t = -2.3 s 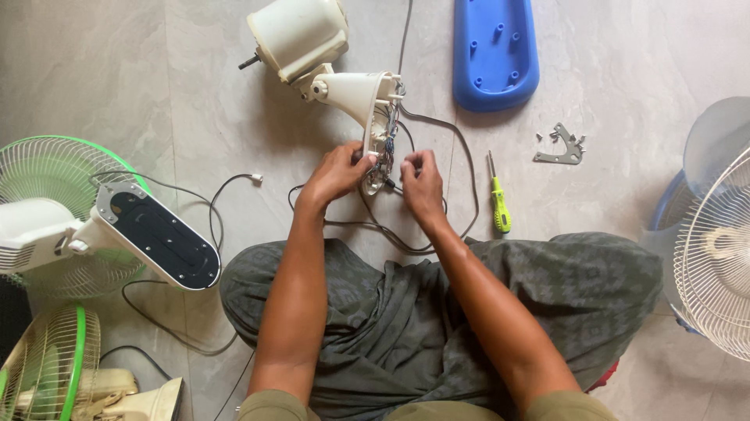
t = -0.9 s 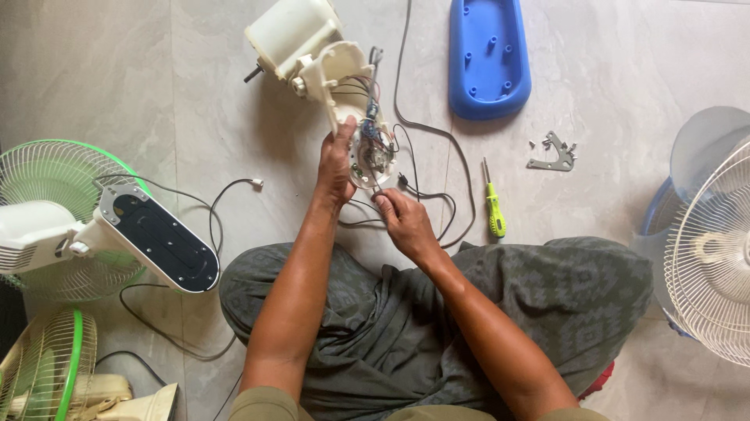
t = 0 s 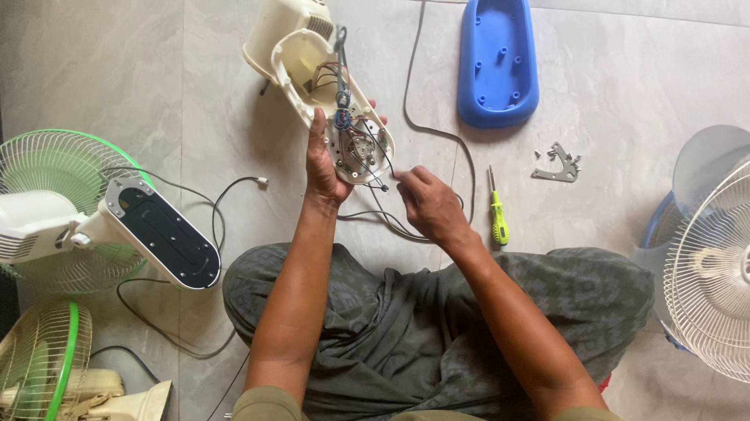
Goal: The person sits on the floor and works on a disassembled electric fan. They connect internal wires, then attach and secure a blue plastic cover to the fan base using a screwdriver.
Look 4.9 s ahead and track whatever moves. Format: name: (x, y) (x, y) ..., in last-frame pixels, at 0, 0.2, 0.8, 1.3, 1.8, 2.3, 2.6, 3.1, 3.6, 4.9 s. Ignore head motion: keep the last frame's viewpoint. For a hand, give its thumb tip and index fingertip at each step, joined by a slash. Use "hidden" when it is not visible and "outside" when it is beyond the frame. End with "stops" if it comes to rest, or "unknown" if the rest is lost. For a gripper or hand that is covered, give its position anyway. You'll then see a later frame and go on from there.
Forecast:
white fan motor and stand assembly: (322, 88) (330, 87) (341, 67) (342, 70) (345, 65) (342, 65) (341, 61) (336, 53) (314, 34) (314, 34)
blue plastic base cover: (498, 61) (498, 61) (498, 61) (471, 62) (476, 71) (472, 69) (481, 70) stops
thin black cable: (384, 185) (390, 191) (421, 201) (421, 201) (421, 201) (421, 201) (421, 201) (404, 188) (422, 180) (417, 196)
left hand: (312, 110)/(355, 95) (323, 114)/(366, 100) (378, 101)/(399, 108) (384, 110)/(387, 111) (389, 113)/(379, 102) (387, 100)/(385, 99) (364, 106)/(354, 120) (398, 138)/(384, 139) (403, 103)/(402, 104) (393, 195)/(392, 193)
right hand: (400, 188)/(396, 174) (385, 198)/(387, 187) (473, 121)/(506, 91) (473, 105)/(496, 93) (462, 114)/(475, 116) (430, 128)/(465, 110) (476, 106)/(487, 100) (401, 175)/(404, 176) (450, 123)/(443, 123) (425, 173)/(432, 174)

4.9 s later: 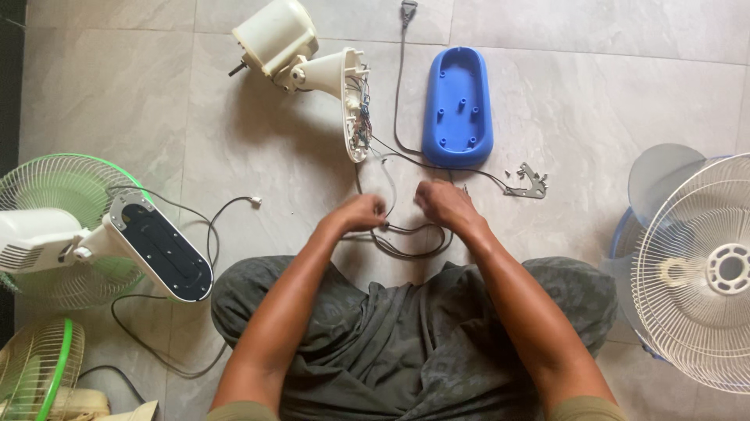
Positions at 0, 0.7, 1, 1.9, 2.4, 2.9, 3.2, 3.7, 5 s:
blue plastic base cover: (458, 108) (458, 108) (458, 113) (447, 223) (428, 166) (433, 161) (433, 147) (400, 103) (433, 104)
thin black cable: (404, 220) (515, 118) (554, 62) (505, 65) (489, 72) (487, 115) (483, 160) (489, 121) (468, 141)
left hand: (383, 222)/(382, 220) (417, 176)/(422, 170) (446, 151)/(418, 148) (422, 233)/(409, 212) (411, 216)/(404, 192) (410, 219)/(408, 192) (411, 211)/(402, 184) (386, 165)/(374, 136) (397, 174)/(393, 144)
right hand: (412, 199)/(420, 201) (543, 91)/(525, 83) (601, 73)/(588, 42) (561, 20)/(538, 20) (527, 117)/(497, 129) (458, 195)/(457, 183) (478, 197)/(476, 193) (494, 226)/(495, 224) (407, 167)/(407, 160)

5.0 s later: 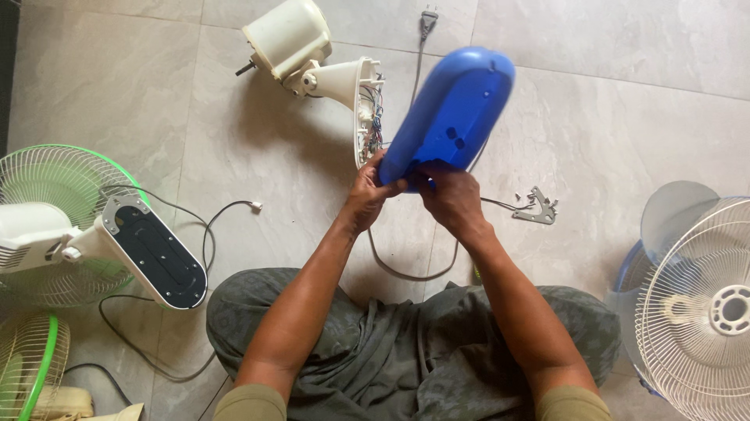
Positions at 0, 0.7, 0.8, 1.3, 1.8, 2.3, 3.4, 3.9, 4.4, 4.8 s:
blue plastic base cover: (450, 119) (397, 89) (397, 85) (398, 89) (392, 87) (377, 78) (392, 91) (376, 80) (369, 83) (386, 101)
thin black cable: (478, 158) (451, 148) (451, 148) (434, 169) (412, 171) (376, 212) (370, 246) (363, 221) (376, 230) (374, 247)
left hand: (406, 184)/(403, 154) (377, 149)/(377, 132) (375, 147)/(376, 131) (376, 149)/(380, 136) (380, 157)/(375, 129) (369, 140)/(361, 118) (382, 144)/(380, 133) (365, 135)/(361, 122) (365, 141)/(355, 127) (386, 157)/(374, 146)
right hand: (415, 178)/(415, 171) (399, 186)/(395, 166) (398, 181)/(394, 160) (408, 168)/(395, 159) (413, 170)/(401, 166) (415, 268)/(417, 267) (400, 205)/(398, 195) (387, 230)/(381, 228) (397, 286)/(403, 271) (389, 196)/(388, 182)

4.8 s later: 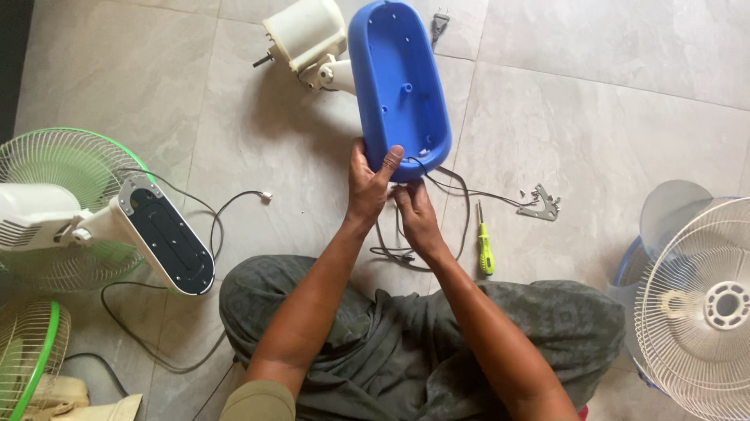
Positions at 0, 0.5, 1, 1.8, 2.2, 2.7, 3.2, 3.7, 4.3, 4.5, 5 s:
blue plastic base cover: (400, 91) (427, 102) (421, 107) (409, 84) (477, 108) (502, 106) (449, 105) (426, 110) (429, 107) (437, 110) (459, 112)
thin black cable: (396, 228) (394, 247) (406, 222) (406, 222) (415, 225) (432, 185) (453, 201) (440, 196) (417, 219) (417, 219) (415, 202)
left hand: (398, 147)/(385, 137) (429, 165)/(406, 154) (426, 162)/(404, 153) (394, 146)/(384, 138) (439, 176)/(434, 160) (438, 183)/(435, 182) (464, 238)/(456, 238) (461, 260)/(448, 252) (435, 159)/(420, 141) (436, 161)/(419, 135) (412, 181)/(405, 167)
right hand: (397, 186)/(396, 174) (400, 207)/(393, 199) (432, 179)/(453, 161) (441, 156)/(448, 143) (430, 158)/(461, 120) (488, 150)/(500, 120) (456, 126)/(450, 117) (430, 125)/(428, 111) (431, 117)/(426, 107) (460, 123)/(440, 100) (479, 125)/(443, 118)

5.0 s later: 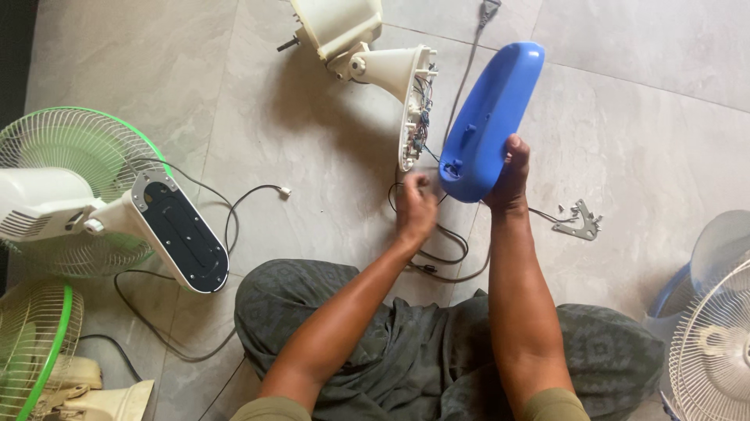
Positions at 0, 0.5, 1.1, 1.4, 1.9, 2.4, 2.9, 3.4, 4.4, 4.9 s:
white fan motor and stand assembly: (369, 64) (369, 64) (369, 64) (369, 64) (370, 68) (370, 72) (373, 76) (374, 83) (355, 78) (346, 68)
blue plastic base cover: (491, 122) (461, 109) (439, 105) (437, 109) (426, 114) (434, 114) (437, 120) (443, 121) (427, 122) (418, 109)
thin black cable: (434, 210) (452, 198) (452, 203) (425, 224) (425, 224) (425, 224) (425, 224) (425, 224) (425, 224) (446, 214)
left hand: (432, 187)/(425, 171) (453, 213)/(453, 211) (450, 227)/(445, 230) (391, 133)/(392, 133) (392, 111)/(420, 115) (396, 117)/(434, 123) (402, 122)/(433, 126) (414, 124)/(448, 131) (398, 130)/(438, 126) (375, 115)/(426, 115)
right hand: (513, 138)/(473, 126) (464, 133)/(478, 92) (431, 125)/(456, 83) (428, 127)/(454, 86) (414, 134)/(445, 91) (420, 136)/(454, 94) (426, 143)/(457, 99) (437, 140)/(462, 96) (449, 145)/(467, 115) (456, 196)/(451, 210)

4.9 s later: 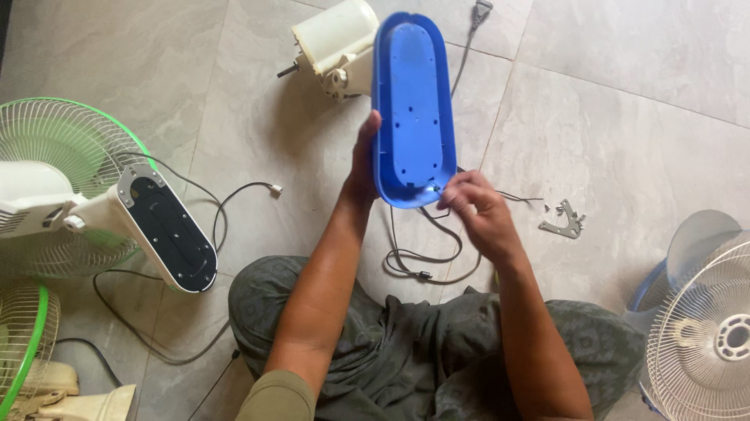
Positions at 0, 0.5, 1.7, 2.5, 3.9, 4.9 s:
white fan motor and stand assembly: (348, 68) (345, 64) (351, 58) (366, 82) (355, 85) (355, 85)
blue plastic base cover: (414, 110) (413, 103) (425, 93) (431, 125) (439, 121) (458, 139)
thin black cable: (439, 210) (444, 208) (444, 208) (444, 208) (444, 208) (486, 247)
left hand: (372, 115)/(421, 116) (367, 96)/(423, 97) (380, 102)/(420, 104) (417, 142)/(401, 126) (417, 143)/(416, 136) (409, 161)/(433, 151)
right hand: (449, 194)/(443, 208) (449, 170)/(469, 129) (460, 125)/(445, 130) (458, 151)/(446, 152) (497, 155)/(480, 143) (504, 265)/(491, 245)

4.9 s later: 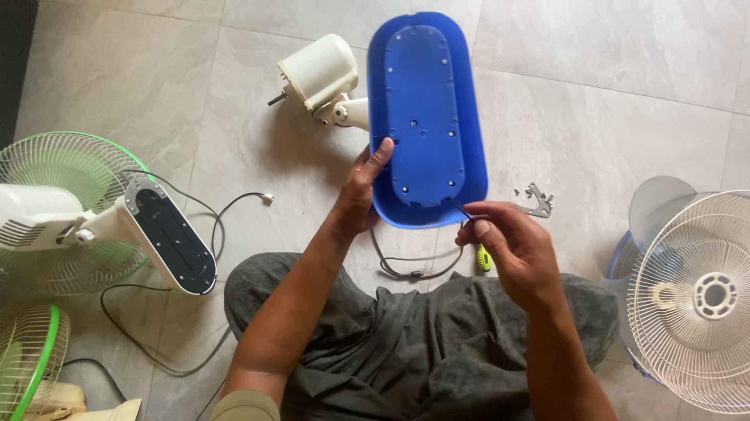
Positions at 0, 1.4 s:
blue plastic base cover: (427, 120) (367, 153)
thin black cable: (463, 212) (440, 247)
left hand: (385, 141)/(408, 137) (278, 187)/(347, 155)
right hand: (479, 223)/(467, 209) (424, 321)/(412, 309)

